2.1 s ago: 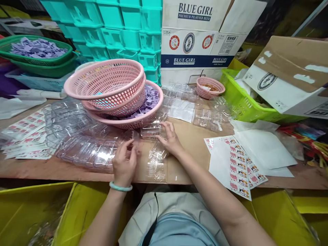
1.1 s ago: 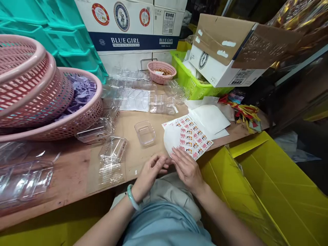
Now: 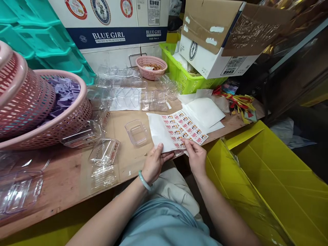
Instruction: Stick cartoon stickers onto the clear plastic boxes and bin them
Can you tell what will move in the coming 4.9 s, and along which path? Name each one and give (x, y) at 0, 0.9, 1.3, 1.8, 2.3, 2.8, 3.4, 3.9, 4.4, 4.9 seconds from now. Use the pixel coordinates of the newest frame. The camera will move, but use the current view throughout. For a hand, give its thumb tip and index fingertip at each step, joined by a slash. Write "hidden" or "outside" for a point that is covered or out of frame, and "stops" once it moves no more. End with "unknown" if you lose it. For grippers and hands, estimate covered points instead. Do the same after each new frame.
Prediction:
cartoon sticker sheet: (167, 132) (170, 127) (171, 128) (171, 127) (170, 127) (170, 126) (172, 125) (172, 124) (180, 126) (176, 128)
cartoon sticker: hidden hidden hidden hidden hidden hidden hidden (188, 137) (210, 128) (160, 141)
left hand: (164, 143)/(169, 141) (178, 140)/(175, 136) (179, 141)/(176, 137) (181, 140)/(179, 138) (182, 139)/(180, 137) (182, 138)/(181, 136) (184, 136)/(182, 134) (185, 136)/(183, 134) (182, 137)/(183, 139) (155, 144)/(159, 145)
right hand: (183, 145)/(180, 142) (178, 146)/(178, 138) (184, 142)/(182, 138) (189, 139)/(186, 137) (186, 139)/(184, 137) (185, 141)/(184, 136) (185, 141)/(185, 137) (188, 139)/(187, 136) (220, 124)/(218, 126) (161, 153)/(163, 139)

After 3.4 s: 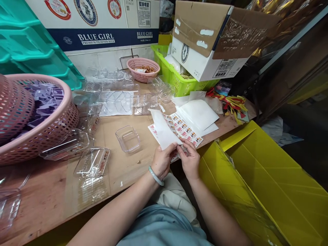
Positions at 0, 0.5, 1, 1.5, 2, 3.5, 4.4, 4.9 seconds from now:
clear plastic box: (128, 139) (128, 139) (128, 139) (128, 139) (126, 140) (128, 175) stops
cartoon sticker sheet: (165, 130) (166, 129) (174, 131) (170, 133) stops
cartoon sticker: hidden (181, 142) (204, 132) (152, 149) (165, 137) (131, 173) (127, 175) (126, 175)
left hand: (177, 142)/(175, 140) (179, 142)/(177, 140) (175, 142)/(177, 144) (147, 153)/(151, 153) (125, 144)/(112, 126) (123, 190)/(125, 165) stops
right hand: (179, 147)/(179, 142) (181, 145)/(181, 141) (214, 128)/(212, 129) (153, 162)/(155, 147) (164, 133)/(165, 132) (119, 177)/(130, 178) (114, 181)/(126, 179) (112, 181)/(126, 180)

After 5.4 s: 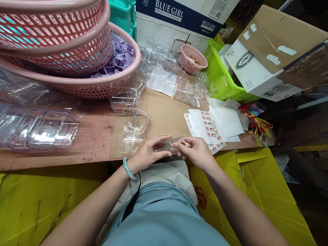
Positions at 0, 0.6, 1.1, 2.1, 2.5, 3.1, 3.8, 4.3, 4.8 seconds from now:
clear plastic box: (167, 147) (168, 146) (167, 145) (172, 142) (175, 143) (176, 142) (164, 150) (96, 131) (110, 127)
cartoon sticker: (181, 144) (182, 143) (180, 143) (176, 143) (177, 144) (178, 142) (166, 152) (142, 141) (115, 128)
left hand: (172, 154)/(173, 137) (171, 153)/(172, 136) (171, 153)/(172, 136) (175, 144)/(168, 132) (175, 145)/(168, 131) (175, 144)/(167, 131) (159, 150)/(159, 137) (100, 137)/(94, 122) unknown
right hand: (172, 144)/(174, 148) (174, 142)/(176, 146) (172, 142)/(173, 146) (183, 140)/(181, 141) (185, 139)/(183, 141) (190, 139)/(201, 130) (174, 140)/(170, 132) (116, 125)/(104, 116) (140, 135)/(135, 115)

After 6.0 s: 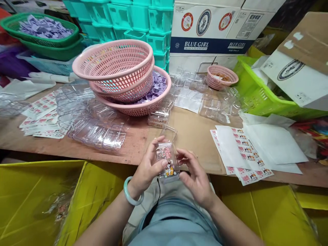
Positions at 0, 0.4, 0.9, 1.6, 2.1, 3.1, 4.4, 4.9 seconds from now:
clear plastic box: (167, 161) (181, 165) (199, 172) (186, 153) (188, 157) (185, 152) (181, 145) (180, 144)
cartoon sticker: (168, 163) (186, 167) (202, 176) (187, 153) (189, 156) (188, 151) (190, 150) (189, 149)
left hand: (168, 160)/(164, 138) (181, 168)/(174, 142) (192, 165)/(194, 151) (187, 146)/(184, 138) (194, 150)/(185, 139) (192, 148)/(179, 135) (202, 154)/(176, 133) (198, 152)/(174, 133)
right hand: (178, 175)/(179, 149) (182, 190)/(183, 142) (207, 188)/(191, 154) (201, 170)/(194, 168) (205, 170)/(198, 170) (208, 162)/(199, 159) (203, 155)/(204, 158) (198, 152)/(198, 154)

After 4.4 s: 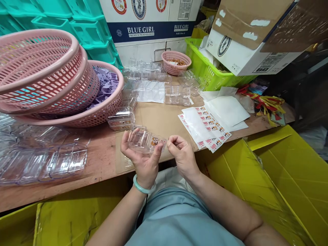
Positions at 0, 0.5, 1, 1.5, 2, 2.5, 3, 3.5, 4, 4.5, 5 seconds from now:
clear plastic box: (143, 141) (142, 140) (142, 140) (144, 140) (136, 141) (101, 143) (112, 143) stops
cartoon sticker: (156, 143) (154, 142) (153, 142) (153, 140) (143, 146) (133, 145) (124, 144) (116, 143) stops
clear plastic box: (186, 96) (186, 96) (186, 96) (186, 96) (186, 96) (186, 96) (189, 96) (172, 114) (165, 130) (161, 130) (161, 130)
clear plastic box: (172, 94) (172, 94) (172, 94) (172, 94) (172, 94) (172, 94) (172, 94) (161, 110) (162, 107) stops
left hand: (163, 143)/(129, 131) (160, 143)/(128, 132) (155, 141)/(127, 129) (153, 140)/(129, 130) (139, 147)/(122, 136) (113, 143)/(91, 133) (144, 140)/(143, 128) (172, 121)/(158, 110) (170, 130)/(164, 118) (199, 144)/(199, 141) (198, 138)/(199, 139)
right hand: (167, 143)/(170, 145) (162, 142)/(164, 144) (164, 141)/(166, 144) (164, 140)/(167, 138) (155, 148)/(156, 159) (130, 152)/(125, 148) (186, 103)/(189, 95) (175, 125)/(171, 123) (166, 143)/(161, 139) (208, 145)/(209, 131) (205, 151)/(201, 147)

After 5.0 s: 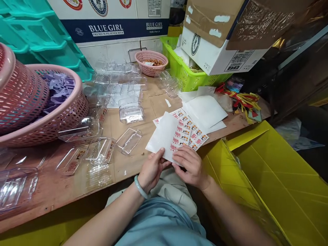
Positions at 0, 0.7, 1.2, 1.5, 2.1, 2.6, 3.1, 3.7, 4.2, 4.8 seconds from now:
cartoon sticker sheet: (169, 137) (167, 133) (168, 122) stops
clear plastic box: (129, 140) (129, 140) (129, 140) (129, 140) (123, 139) (119, 139) (131, 144) (133, 152) stops
cartoon sticker: hidden (176, 141) (173, 143) (157, 142) (158, 130) (146, 126) (136, 127) (134, 150) (129, 153) (127, 153)
left hand: (166, 148)/(170, 147) (174, 143)/(175, 145) (168, 144)/(177, 148) (148, 143)/(153, 144) (125, 127)/(133, 122) (115, 128)/(117, 128) (123, 154)/(126, 136) (127, 162)/(126, 142) (126, 166)/(125, 143) (126, 165)/(125, 142)
right hand: (176, 161)/(171, 157) (178, 143)/(175, 141) (183, 140)/(181, 134) (156, 154)/(165, 133) (156, 138)/(162, 127) (127, 149)/(151, 123) (143, 141)/(135, 127) (132, 146)/(136, 146) (129, 149)/(132, 148) (128, 148)/(131, 149)

